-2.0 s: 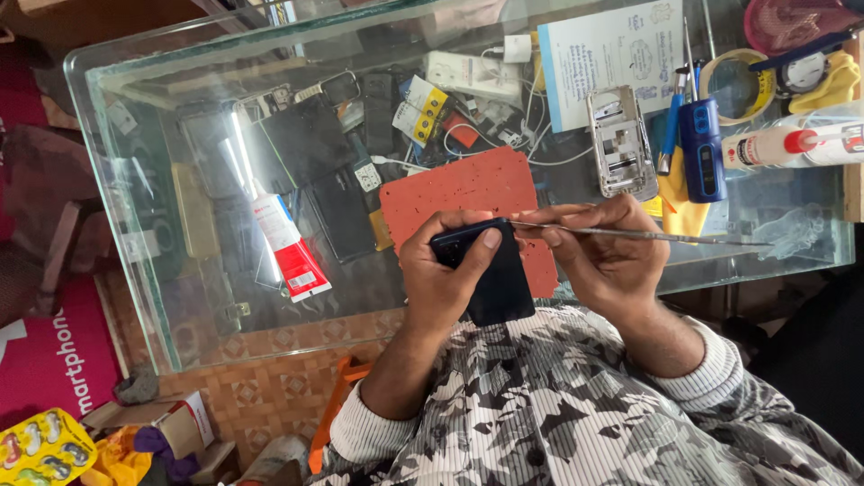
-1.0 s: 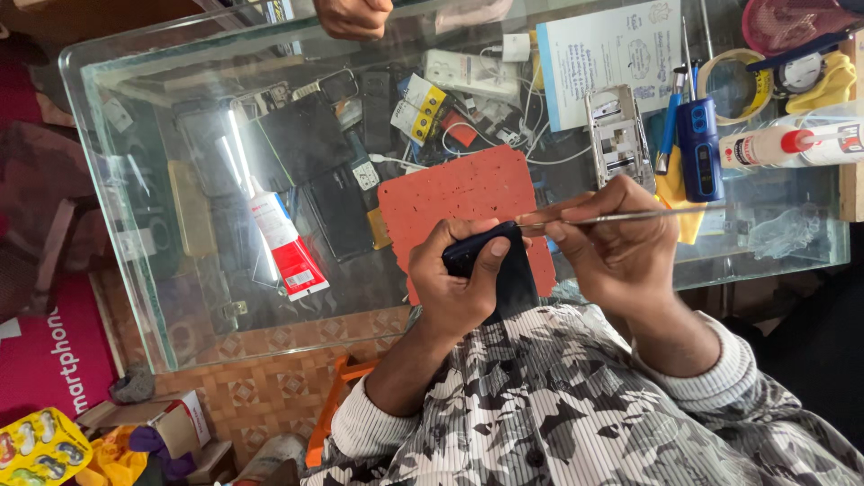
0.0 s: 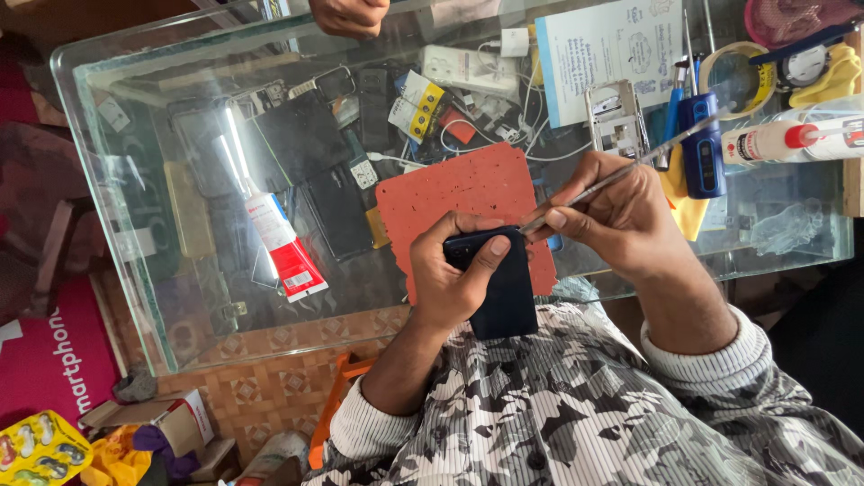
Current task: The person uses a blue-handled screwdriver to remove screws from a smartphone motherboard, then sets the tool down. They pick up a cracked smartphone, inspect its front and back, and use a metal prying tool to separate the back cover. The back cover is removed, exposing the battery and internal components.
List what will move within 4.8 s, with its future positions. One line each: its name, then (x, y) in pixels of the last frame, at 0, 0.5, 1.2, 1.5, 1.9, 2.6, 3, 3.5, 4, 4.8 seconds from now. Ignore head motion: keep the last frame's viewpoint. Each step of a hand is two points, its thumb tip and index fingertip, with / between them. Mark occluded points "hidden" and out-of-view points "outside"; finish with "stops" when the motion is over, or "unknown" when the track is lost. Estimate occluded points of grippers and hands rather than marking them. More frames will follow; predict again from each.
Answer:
dark blue smartphone: (495, 281) (479, 233) (472, 227) (481, 220) (478, 221) (454, 203) (455, 204) (458, 210) (457, 209) (465, 181)
thin metal prying tool: (624, 171) (617, 165) (597, 173) (621, 209) (597, 214) (563, 234) (569, 231) (575, 242) (572, 259) (616, 192)
left hand: (503, 239)/(496, 230) (494, 213)/(485, 202) (480, 202)/(471, 191) (479, 212)/(472, 195) (469, 209)/(457, 187) (448, 203)/(446, 160) (450, 201)/(442, 158) (439, 195)/(435, 162) (415, 186)/(416, 154) (503, 209)/(503, 199)
right hand: (555, 212)/(566, 205) (541, 197)/(553, 191) (523, 200)/(534, 198) (525, 222)/(539, 212) (504, 219)/(515, 212) (481, 222)/(496, 214) (483, 223)/(496, 218) (500, 234)/(510, 230) (526, 251)/(532, 248) (544, 205)/(547, 195)

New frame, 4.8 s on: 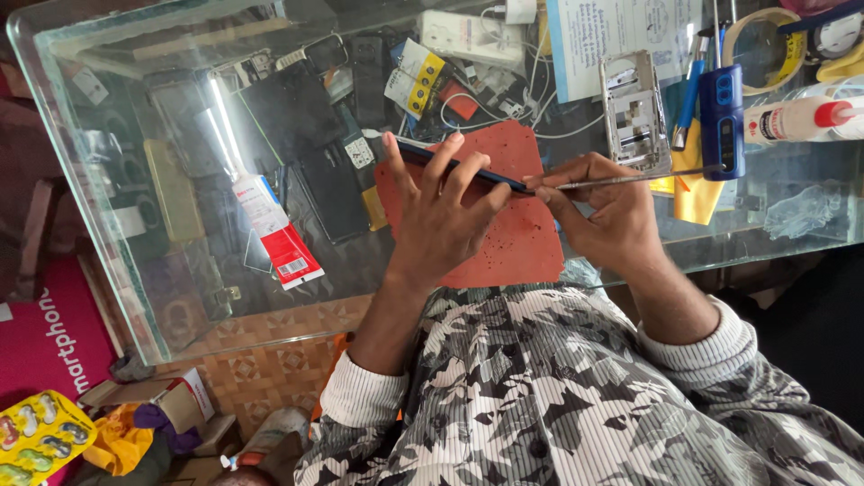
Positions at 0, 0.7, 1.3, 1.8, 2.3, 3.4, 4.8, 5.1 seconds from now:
dark blue smartphone: (460, 167) (469, 171) (468, 179) (468, 177) (493, 182) (498, 178) (458, 176) (459, 173)
thin metal prying tool: (621, 180) (609, 214) (607, 222) (592, 215) (666, 178) (648, 132) (574, 167) (580, 173)
left hand: (500, 197)/(501, 187) (534, 195)/(513, 184) (520, 199)/(509, 191) (513, 200)/(504, 187) (532, 188)/(467, 168) (529, 181)/(488, 149) (439, 162)/(421, 148) (440, 163)/(420, 144)
right hand: (544, 193)/(547, 183) (549, 204)/(560, 205) (539, 210)/(547, 211) (536, 211)/(546, 206) (559, 185)/(567, 177) (563, 160)/(574, 152) (507, 180)/(518, 181) (513, 184)/(524, 184)

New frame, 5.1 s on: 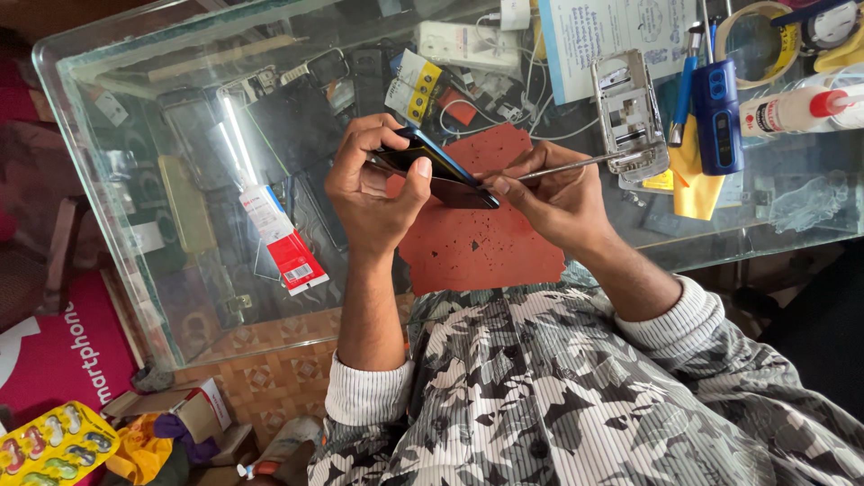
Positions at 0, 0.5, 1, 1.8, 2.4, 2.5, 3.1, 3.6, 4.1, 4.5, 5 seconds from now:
dark blue smartphone: (443, 169) (447, 169) (434, 167) (436, 168) (432, 163) (426, 166) (421, 176) (430, 174) (440, 185) stops
thin metal prying tool: (567, 166) (560, 166) (561, 187) (568, 197) (567, 202) (562, 200) (538, 204) (524, 204) (547, 215) (542, 217) (557, 219)
left hand: (423, 159)/(403, 142) (432, 166)/(410, 143) (458, 175)/(396, 144) (462, 176)/(402, 141) (455, 169)/(394, 134) (453, 169)/(394, 131) (440, 152)/(387, 116) (452, 150)/(394, 111) (464, 163)/(413, 108) (465, 163)/(415, 103) (473, 166)/(424, 104)
right hand: (501, 180)/(512, 179) (501, 187)/(513, 185) (493, 200)/(501, 196) (495, 204)/(504, 201) (502, 204)/(508, 201) (512, 205)/(519, 203) (541, 287)/(515, 186) (524, 216)/(500, 193) (518, 224)/(491, 205) (514, 231)/(487, 209) (499, 252)/(490, 212)

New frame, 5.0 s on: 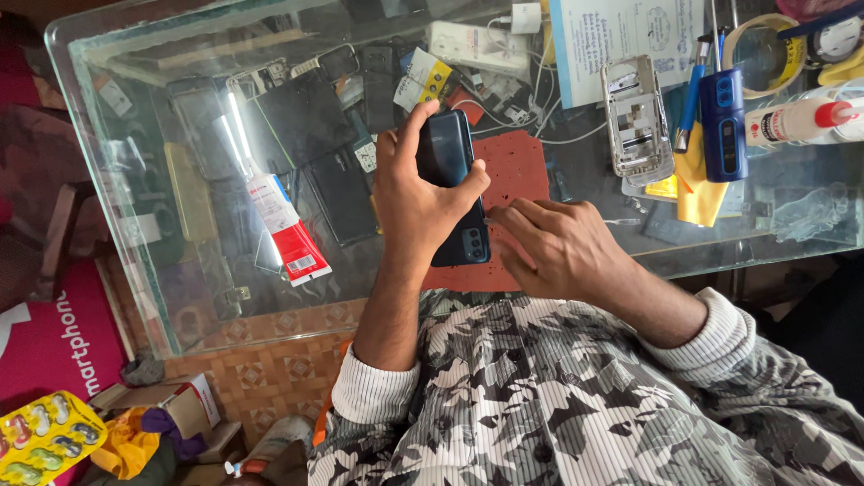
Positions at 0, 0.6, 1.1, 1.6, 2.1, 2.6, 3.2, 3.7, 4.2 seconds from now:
dark blue smartphone: (452, 182) (456, 184) (448, 175) (432, 162) (435, 174) (440, 176) (444, 172) (432, 168) (461, 215)
thin metal prying tool: (562, 221) (561, 223) (556, 237) (535, 207) (529, 209) (538, 211) (523, 213) (524, 216) (557, 175)
left hand: (480, 166)/(433, 101) (482, 162)/(438, 97) (471, 150)/(421, 91) (436, 144)/(372, 100) (457, 186)/(374, 114) (470, 198)/(382, 114) (473, 195)/(390, 109) (453, 177)/(366, 113) (423, 200)/(415, 192)
right hand: (502, 253)/(495, 213) (488, 271)/(505, 231) (491, 255)/(509, 249) (513, 222)/(509, 195) (496, 210)/(495, 200) (495, 218)/(494, 205) (498, 228)/(499, 204) (501, 221)/(499, 200) (529, 178)/(525, 177)

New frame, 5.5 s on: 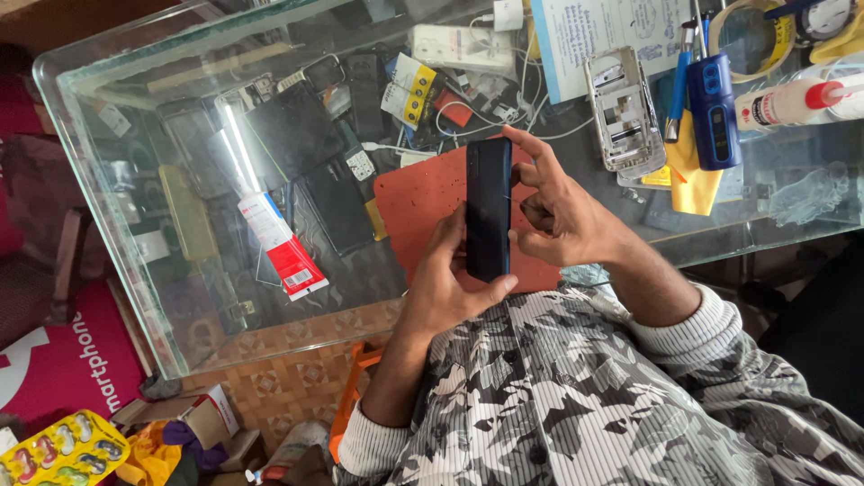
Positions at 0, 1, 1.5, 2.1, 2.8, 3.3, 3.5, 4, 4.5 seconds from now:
dark blue smartphone: (489, 208) (488, 204) (481, 202) (487, 204) (488, 205) (491, 209) (490, 212) (500, 213) (506, 220)
thin metal prying tool: (540, 212) (539, 209) (535, 199) (551, 182) (551, 187) (552, 212) (549, 215) (548, 221) (562, 224)
left hand: (512, 278)/(483, 202) (515, 277)/(454, 197) (510, 251)/(444, 187) (507, 247)/(457, 189) (507, 237)/(460, 187) (508, 228)/(470, 171) (508, 229)/(467, 174) (513, 229)/(471, 178) (522, 238)/(479, 186)
right hand: (528, 233)/(512, 126) (524, 222)/(516, 126) (525, 204)/(522, 153) (533, 190)/(544, 174) (537, 188)/(549, 189) (531, 210)/(539, 205) (527, 217)/(535, 210) (524, 234)/(517, 191) (539, 218)/(536, 210)

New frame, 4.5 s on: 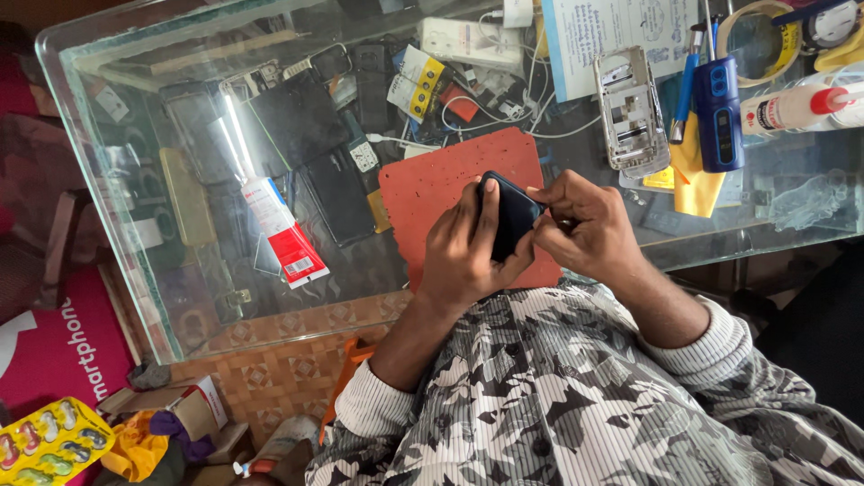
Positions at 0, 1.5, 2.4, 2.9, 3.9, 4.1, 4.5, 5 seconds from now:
dark blue smartphone: (512, 216) (543, 253) (541, 255) (535, 245) (531, 250) (529, 252) (531, 236) (510, 215)
thin metal prying tool: (567, 221) (578, 237) (575, 235) (571, 239) (572, 224) (571, 227) (587, 199) (553, 159)
left hand: (528, 234)/(488, 181) (556, 287)/(536, 225) (559, 299)/(535, 229) (554, 277)/(530, 218) (543, 276)/(514, 224) (539, 275)/(513, 224) (537, 284)/(502, 202) (507, 258)/(481, 198)
right hand: (544, 215)/(542, 207) (571, 249)/(537, 214) (563, 239)/(538, 217) (560, 255)/(526, 201) (554, 239)/(537, 213) (552, 238)/(535, 213) (567, 217)/(546, 192) (546, 171)/(517, 153)

